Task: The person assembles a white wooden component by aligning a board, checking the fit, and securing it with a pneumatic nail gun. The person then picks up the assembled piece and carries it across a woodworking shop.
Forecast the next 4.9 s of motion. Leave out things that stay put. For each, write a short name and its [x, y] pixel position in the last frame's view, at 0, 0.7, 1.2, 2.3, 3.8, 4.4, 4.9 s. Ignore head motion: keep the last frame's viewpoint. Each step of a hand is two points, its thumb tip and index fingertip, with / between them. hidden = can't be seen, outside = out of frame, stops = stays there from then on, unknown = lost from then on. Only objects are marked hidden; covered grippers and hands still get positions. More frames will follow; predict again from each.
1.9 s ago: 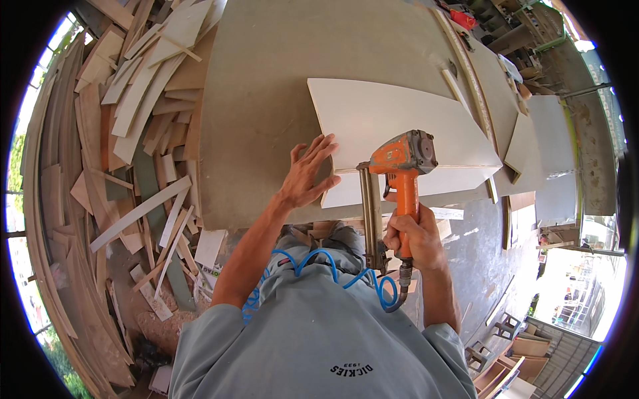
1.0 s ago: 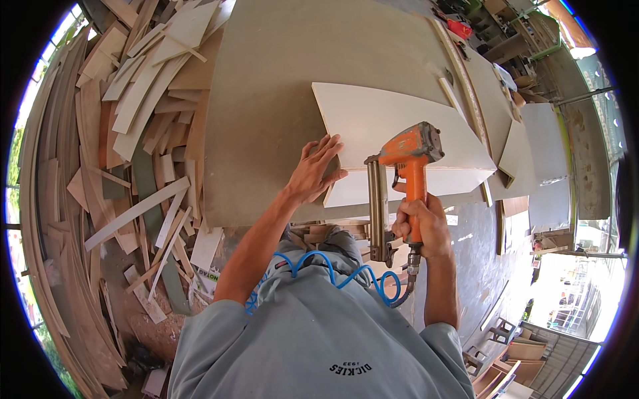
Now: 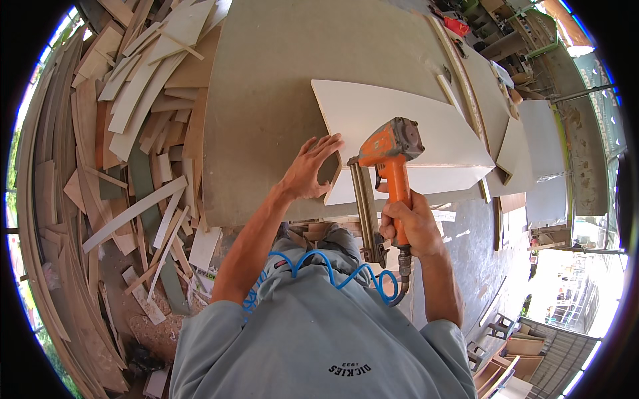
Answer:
orange pneumatic nail gun: [390, 160] [403, 160] [325, 121] [264, 144] [261, 154] stops
wide white L-shaped wooden panel: [424, 142] [428, 143] [406, 147] [406, 147] [493, 121] [587, 175] [502, 102]
left hand: [327, 181]/[343, 143] [337, 175]/[338, 144] [258, 136]/[272, 137] [219, 165]/[208, 154] [326, 173]/[321, 171] [459, 60]/[437, 38] outside
right hand: [389, 204]/[382, 191] [394, 201]/[390, 196] [314, 159]/[310, 137] [256, 197]/[254, 198] [571, 103]/[566, 111] [612, 158]/[611, 148] [543, 167]/[523, 147]

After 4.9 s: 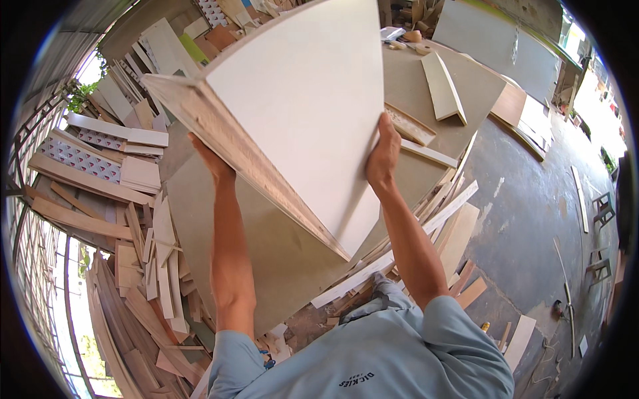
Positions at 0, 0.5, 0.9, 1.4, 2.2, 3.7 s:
wide white L-shaped wooden panel: [290, 135] [272, 130] [279, 129] [277, 163] [348, 115] [374, 164]
narrow white L-shaped wooden panel: [443, 88] [443, 88] [443, 88] [443, 88] [451, 93] [446, 103]
left hand: [189, 137]/[203, 120] [164, 158]/[162, 150] [116, 126]/[150, 81] [72, 138]/[120, 117] [338, 12]/[247, 23] [361, 49]/[336, 61]
right hand: [389, 115]/[364, 122] [362, 100]/[338, 115] [360, 108]/[349, 132] [443, 139]/[439, 143] [475, 127]/[471, 130] [381, 95]/[378, 88]

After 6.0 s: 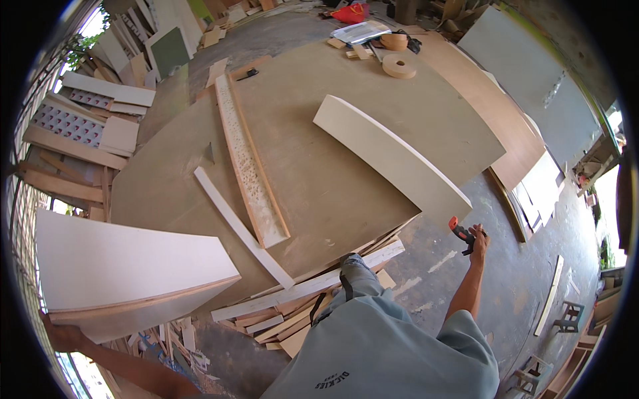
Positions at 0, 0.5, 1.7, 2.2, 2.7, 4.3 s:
wide white L-shaped wooden panel: hidden [132, 307] [131, 272] [143, 261] [157, 250] [123, 247]
hammer with red and black handle: [462, 234] [442, 224] [332, 165] [294, 133] stops
black and yellow tape measure: [252, 72] [252, 72] [252, 72] [252, 72] [253, 75] [372, 271]
right hand: [479, 222]/[473, 225] [455, 202]/[450, 216] [317, 164]/[321, 147] [264, 91]/[265, 91] [256, 82]/[261, 85] [375, 263]/[377, 271]

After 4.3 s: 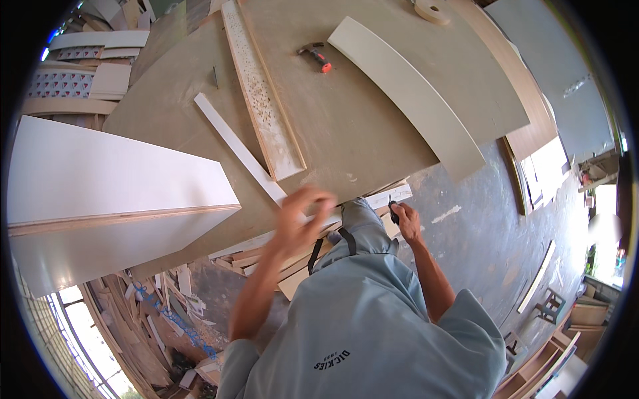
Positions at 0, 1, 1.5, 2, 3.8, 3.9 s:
wide white L-shaped wooden panel: [120, 199] [120, 199] [120, 199] [109, 196] outside outside
narrow white L-shaped wooden panel: [411, 92] [411, 92] [411, 92] [411, 92] hidden [491, 150]
black and yellow tape measure: [395, 213] [359, 225] [375, 223] hidden hidden hidden
left hand: [327, 202]/[330, 198] [355, 231]/[348, 228] [369, 228]/[363, 227] unknown
right hand: [395, 205]/[395, 214] [356, 220]/[366, 220] [373, 216]/[383, 221] [382, 120]/[386, 123] unknown

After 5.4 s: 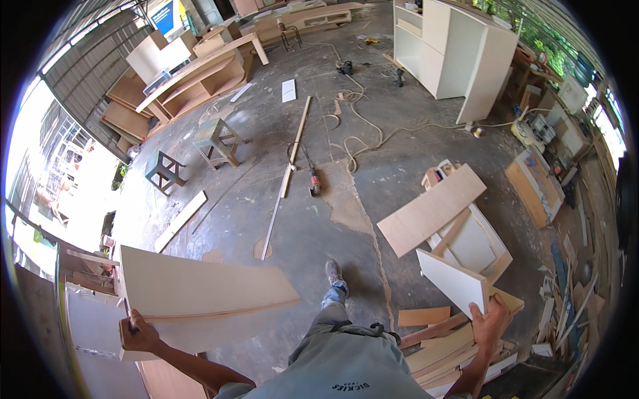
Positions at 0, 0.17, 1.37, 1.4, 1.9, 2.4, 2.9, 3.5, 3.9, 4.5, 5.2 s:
wide white L-shaped wooden panel: [205, 304] [196, 293] [214, 112] [216, 110] [236, 66] [261, 36] [279, 19] [305, 2] outside outside outside
narrow white L-shaped wooden panel: [459, 283] [441, 242] [360, 83] [359, 81] [349, 57] [347, 46] [352, 26] [363, 20] [369, 14] [379, 7] [391, 5]
thin black pen-like tool: [131, 325] [132, 308] [174, 100] [177, 97] [215, 52] [244, 25] [264, 10] hidden hidden outside hidden
left hand: [128, 310]/[135, 321] [131, 292]/[136, 305] [176, 92]/[175, 102] [178, 89]/[178, 99] [217, 48]/[216, 53] [244, 22]/[242, 28] [265, 8]/[264, 11] outside outside outside outside
right hand: [473, 306]/[484, 302] [464, 261]/[474, 254] [367, 75]/[373, 73] [366, 73]/[372, 71] [353, 51]/[357, 50] [351, 39]/[356, 38] [357, 20]/[362, 20] [364, 16]/[367, 16] [371, 9]/[374, 9] [380, 4]/[381, 3] [393, 1]/[395, 1]

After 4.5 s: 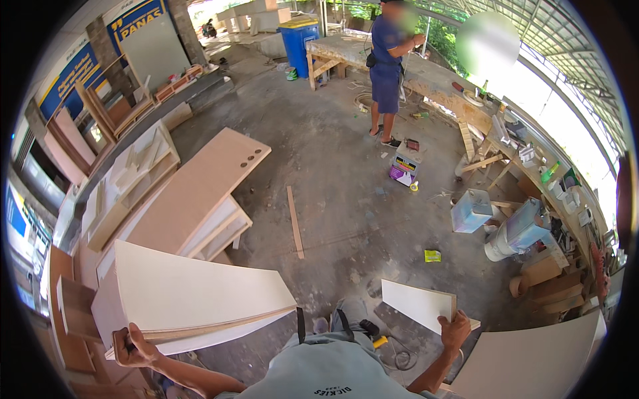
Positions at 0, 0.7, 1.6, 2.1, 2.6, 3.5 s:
wide white L-shaped wooden panel: [195, 299] [243, 102] [254, 48] [241, 44] [234, 38] [228, 32]
narrow white L-shaped wooden panel: [421, 304] [394, 176] [337, 95] [307, 66] [290, 56] [263, 39]
thin black pen-like tool: [129, 344] hidden hidden hidden [222, 35] hidden
left hand: [124, 323]/[132, 332] [184, 97]/[186, 104] [234, 42]/[231, 48] [228, 39]/[226, 42] [224, 34]/[221, 37] [219, 28]/[218, 30]
right hand: [441, 321]/[452, 322] [410, 174]/[415, 172] [348, 92]/[353, 91] [315, 62]/[319, 62] [294, 55]/[297, 54] [267, 37]/[270, 36]

